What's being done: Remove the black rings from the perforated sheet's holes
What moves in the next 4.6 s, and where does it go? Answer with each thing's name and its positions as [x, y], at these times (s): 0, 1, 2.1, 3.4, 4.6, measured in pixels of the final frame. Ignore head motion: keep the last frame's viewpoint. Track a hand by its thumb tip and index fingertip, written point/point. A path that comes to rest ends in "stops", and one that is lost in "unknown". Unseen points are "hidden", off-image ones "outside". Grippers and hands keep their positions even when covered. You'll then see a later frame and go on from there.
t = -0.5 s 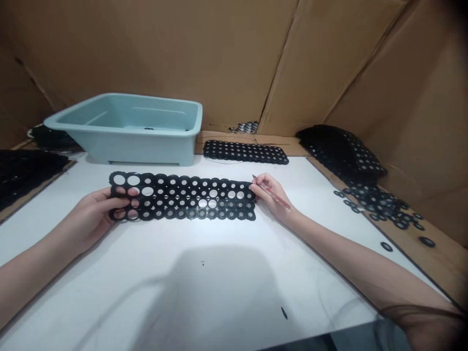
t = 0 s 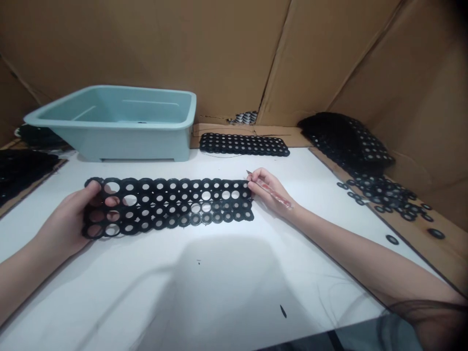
black perforated ring sheet: [173, 204] [171, 215] [177, 207] [182, 207] [187, 208]
red craft knife: [270, 191] [261, 205] stops
left hand: [108, 185]/[109, 194] [115, 195]/[118, 197] [112, 193]/[115, 183] [120, 194]/[123, 189] [214, 197]/[220, 186]
right hand: [249, 186]/[254, 184] [242, 197]/[247, 191] [248, 195]/[252, 192] [257, 196]/[254, 191] [260, 197]/[256, 191]

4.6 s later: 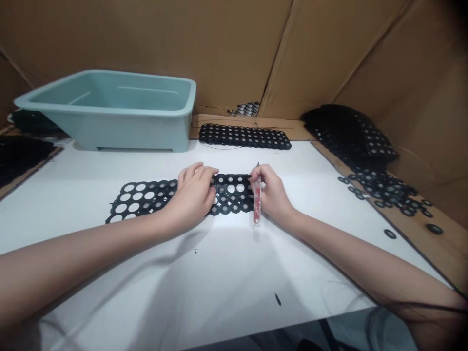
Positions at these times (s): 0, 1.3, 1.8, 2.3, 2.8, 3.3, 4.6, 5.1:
red craft knife: [257, 198] [266, 206] [265, 190] [256, 195] [265, 190] [264, 194] [242, 203] [329, 167]
left hand: [212, 187]/[219, 176] [222, 182]/[225, 184] [227, 182]/[223, 187] [223, 183]/[222, 190] [230, 188]/[218, 193] [229, 188]/[219, 190] [233, 192]/[219, 196] [235, 196]/[227, 194]
right hand: [259, 189]/[255, 182] [240, 192]/[237, 191] [242, 189]/[244, 185] [238, 189]/[237, 186] [238, 183]/[243, 184] [237, 184]/[242, 185] [233, 194]/[229, 191] [326, 140]/[327, 146]

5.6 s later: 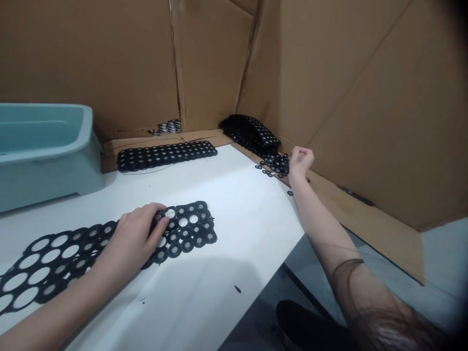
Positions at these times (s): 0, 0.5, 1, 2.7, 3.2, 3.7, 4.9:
red craft knife: [268, 184] [291, 198] [266, 177] [272, 184] [267, 178] [275, 177] hidden

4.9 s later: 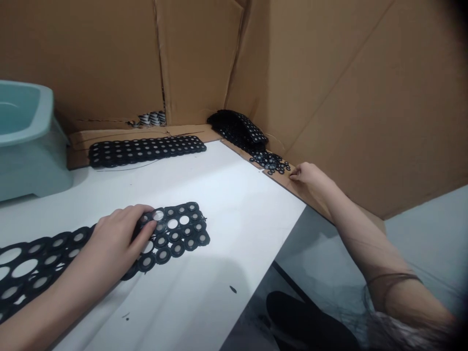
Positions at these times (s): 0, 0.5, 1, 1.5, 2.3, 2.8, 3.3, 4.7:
black perforated ring sheet: [110, 250] [108, 251] [108, 252] [106, 253] [107, 252] [109, 251] [90, 272] [125, 239]
red craft knife: hidden [273, 168] [270, 167] [268, 167] [265, 167] [280, 167] hidden [197, 190]
left hand: [157, 223]/[154, 216] [156, 223]/[153, 216] [157, 224]/[154, 215] [156, 224]/[154, 216] [157, 224]/[155, 216] [157, 225]/[155, 217] [147, 222]/[145, 221] outside
right hand: [293, 176]/[293, 176] [264, 163]/[267, 157] [258, 162]/[257, 160] unknown

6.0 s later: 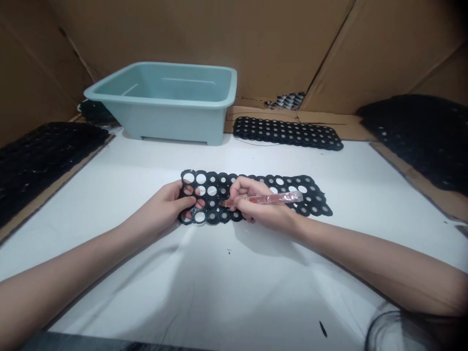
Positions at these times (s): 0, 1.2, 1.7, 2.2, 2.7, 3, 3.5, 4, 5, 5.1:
black perforated ring sheet: [251, 197] [248, 197] [248, 197] [246, 198] [246, 198] [245, 196] [245, 199] [241, 199] stops
red craft knife: [263, 199] [260, 214] [257, 209] [263, 205] [262, 212] [257, 220] [255, 218] [255, 190] [237, 208] [237, 208]
left hand: [202, 198]/[202, 194] [208, 209]/[199, 201] [210, 210]/[204, 205] [205, 206]/[198, 199] [208, 218]/[202, 206] [209, 220]/[203, 212] [206, 199]/[207, 201] [187, 205]/[201, 175] [195, 192]/[184, 189] [195, 194]/[184, 190]
right hand: [235, 202]/[236, 201] [231, 209]/[228, 206] [230, 206]/[228, 201] [231, 208]/[233, 203] [229, 217]/[232, 210] [228, 218]/[227, 213] [227, 221]/[229, 216] [226, 192]/[233, 191] [223, 204]/[219, 209] [222, 204]/[219, 209]

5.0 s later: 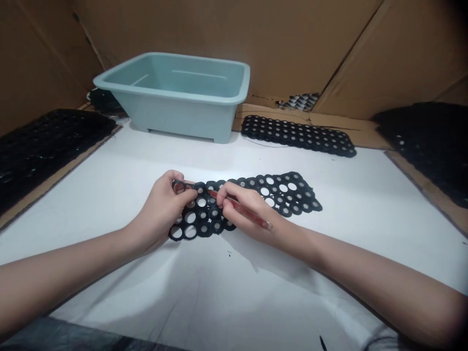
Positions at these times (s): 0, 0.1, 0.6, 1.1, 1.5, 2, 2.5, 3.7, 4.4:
black perforated ring sheet: [244, 201] [245, 201] [244, 202] [243, 203] [241, 203] [241, 204] [241, 204] [242, 199] [235, 198]
red craft knife: [241, 210] [241, 209] [259, 200] [255, 205] [249, 208] [264, 201] [255, 216] [258, 224] [262, 210]
left hand: [199, 190]/[188, 186] [199, 191]/[188, 187] [199, 192]/[205, 182] [215, 191]/[211, 195] [213, 197]/[214, 199] [208, 202]/[208, 189] [211, 207]/[208, 191] [212, 211]/[211, 191] [207, 218]/[212, 186]
right hand: [227, 205]/[222, 209] [226, 205]/[222, 209] [238, 195]/[236, 200] [237, 202]/[234, 207] [232, 202]/[229, 206] [243, 204]/[243, 199] [234, 214]/[234, 209] [236, 219]/[239, 214] [237, 213]/[240, 206]

